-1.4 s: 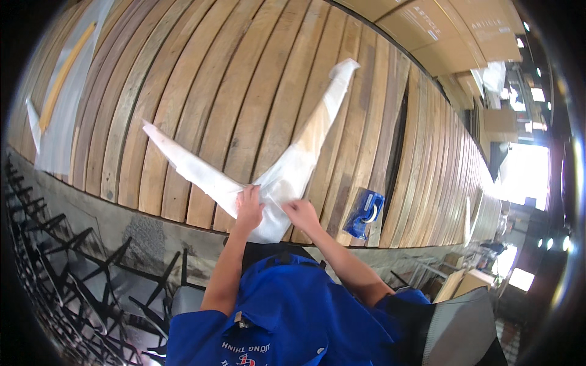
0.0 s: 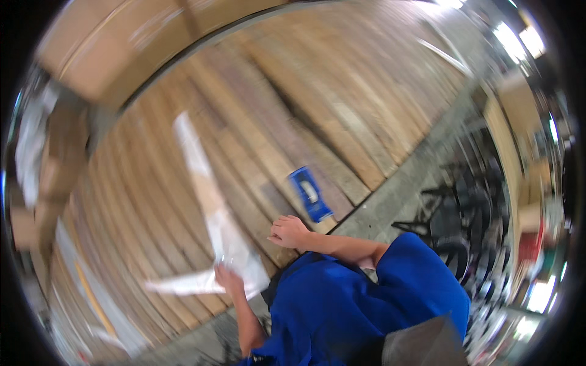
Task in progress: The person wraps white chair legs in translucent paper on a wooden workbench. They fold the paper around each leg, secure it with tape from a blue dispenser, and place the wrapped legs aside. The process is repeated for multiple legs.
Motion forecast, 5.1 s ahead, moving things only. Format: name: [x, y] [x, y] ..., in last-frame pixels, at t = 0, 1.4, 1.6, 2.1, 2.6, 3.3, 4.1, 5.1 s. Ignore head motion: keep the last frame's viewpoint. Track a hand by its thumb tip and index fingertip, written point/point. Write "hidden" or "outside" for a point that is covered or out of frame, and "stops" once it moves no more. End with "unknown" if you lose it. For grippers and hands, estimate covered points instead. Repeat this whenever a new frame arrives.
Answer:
blue tape dispenser: [310, 194] [243, 301] [211, 320] [168, 323] [147, 320] [147, 327] stops
left hand: [231, 272]/[219, 264] [256, 336]/[261, 331] [244, 345]/[247, 340] [227, 352]/[229, 349] [152, 358]/[153, 356] [110, 320]/[100, 316] [111, 320]/[102, 315] [105, 337]/[108, 345]
right hand: [272, 239]/[276, 232] [247, 302]/[231, 277] [215, 321]/[197, 304] [171, 323]/[160, 306] [151, 322]/[146, 305] [106, 302]/[101, 295] [92, 271]/[94, 268] [99, 318]/[95, 306]

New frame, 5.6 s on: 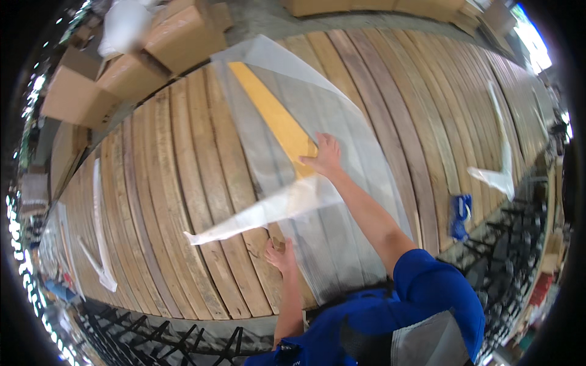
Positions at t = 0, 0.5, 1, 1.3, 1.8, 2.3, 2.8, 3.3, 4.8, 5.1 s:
V-shaped wooden chair leg: [299, 151] [298, 150] [298, 150] [298, 150] [289, 147] [294, 151] [303, 153] [299, 145] [301, 222] [302, 225]
translucent wrapping sheet: [311, 169] [320, 184] [319, 151] [299, 141] [302, 138] [282, 126] [279, 137] [262, 133] [256, 128] [261, 200]
left hand: [291, 242]/[270, 243] [327, 281]/[322, 276] [263, 220]/[269, 217] [250, 179]/[246, 175] [316, 155]/[314, 141] [308, 156]/[306, 142] [317, 197]/[307, 179] [311, 142]/[280, 131] [321, 251]/[309, 231] [330, 263]/[314, 237]
right hand: [306, 163]/[321, 138] [392, 238]/[400, 238] [373, 155]/[363, 154] [323, 99]/[320, 104] [362, 166]/[375, 167] [333, 190]/[331, 183] [327, 211]/[324, 206] [278, 128]/[292, 107] [478, 126]/[447, 120] outside

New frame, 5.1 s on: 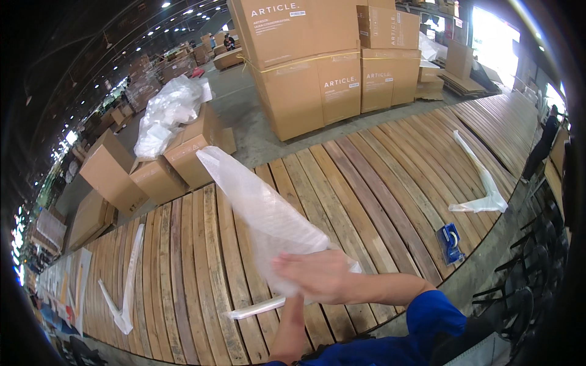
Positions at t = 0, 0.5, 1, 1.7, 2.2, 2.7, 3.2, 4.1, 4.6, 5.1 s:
V-shaped wooden chair leg: [298, 242] [302, 257] [309, 277] [325, 293] [340, 279] [340, 282] [309, 296] [337, 354] [307, 275] [337, 237]
translucent wrapping sheet: [275, 220] [281, 221] [282, 257] [288, 285] [343, 282] [344, 282] [289, 311] outside [269, 257] [333, 179]
left hand: [310, 248]/[301, 238] [269, 246]/[275, 236] [285, 279]/[275, 258] [316, 298]/[286, 277] [292, 305]/[272, 286] [292, 317]/[281, 300] [257, 336]/[235, 315] [314, 348]/[314, 336] [313, 283]/[294, 262] [322, 269]/[320, 263]
right hand: [294, 276]/[281, 267] [304, 240]/[297, 237] [268, 247]/[267, 243] [348, 284]/[342, 279] [457, 248]/[459, 247] [459, 248]/[457, 254] [451, 271]/[454, 274] [331, 358]/[351, 334] [334, 266]/[346, 263] [330, 255]/[330, 240]

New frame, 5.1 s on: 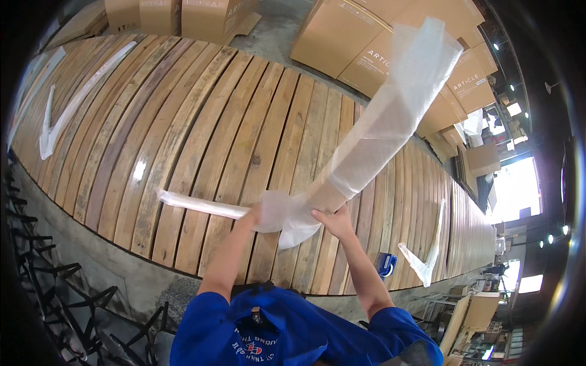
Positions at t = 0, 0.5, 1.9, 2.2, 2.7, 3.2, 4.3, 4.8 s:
V-shaped wooden chair leg: [328, 197] [309, 200] [280, 223] [280, 227] [273, 221] [256, 220] [281, 223] [278, 225]
translucent wrapping sheet: [366, 146] [315, 175] [289, 205] [288, 209] [284, 202] [268, 197] [289, 203] [286, 206]
left hand: [286, 214]/[286, 206] [271, 230]/[268, 227] [256, 247]/[253, 239] [253, 245]/[248, 240] [246, 246]/[240, 235] [240, 241]/[234, 230] [255, 260]/[254, 243] [257, 265]/[257, 249]
right hand: [314, 211]/[321, 195] [303, 202]/[309, 202] [263, 252]/[263, 248] [267, 248]/[265, 243] [276, 257]/[275, 251] [378, 277]/[378, 278] [360, 301]/[362, 298] [256, 236]/[262, 237]

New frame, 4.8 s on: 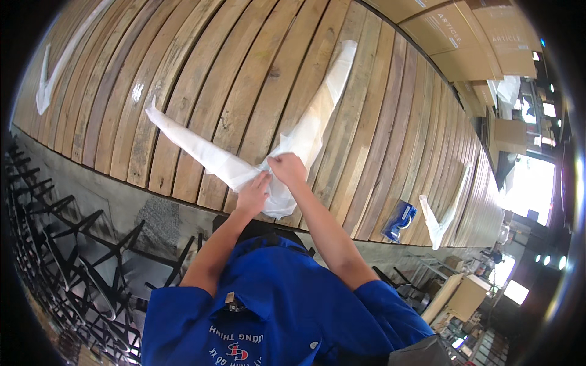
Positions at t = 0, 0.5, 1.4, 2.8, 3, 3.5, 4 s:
V-shaped wooden chair leg: [298, 151] [283, 153] [316, 131] outside [445, 355] [459, 296] [477, 241]
translucent wrapping sheet: [309, 130] [294, 130] [339, 95] outside outside [473, 296] [485, 230]
left hand: [267, 195]/[269, 176] [271, 198]/[275, 182] [200, 137]/[178, 149] [424, 307]/[440, 282] [434, 284]/[445, 261] [427, 254]/[427, 242] [424, 223]/[420, 217]
right hand: [269, 161]/[276, 163] [276, 171]/[292, 180] [291, 130]/[320, 140] [379, 357]/[372, 361] [397, 345]/[390, 352] [446, 290]/[448, 300] [455, 220]/[459, 222]

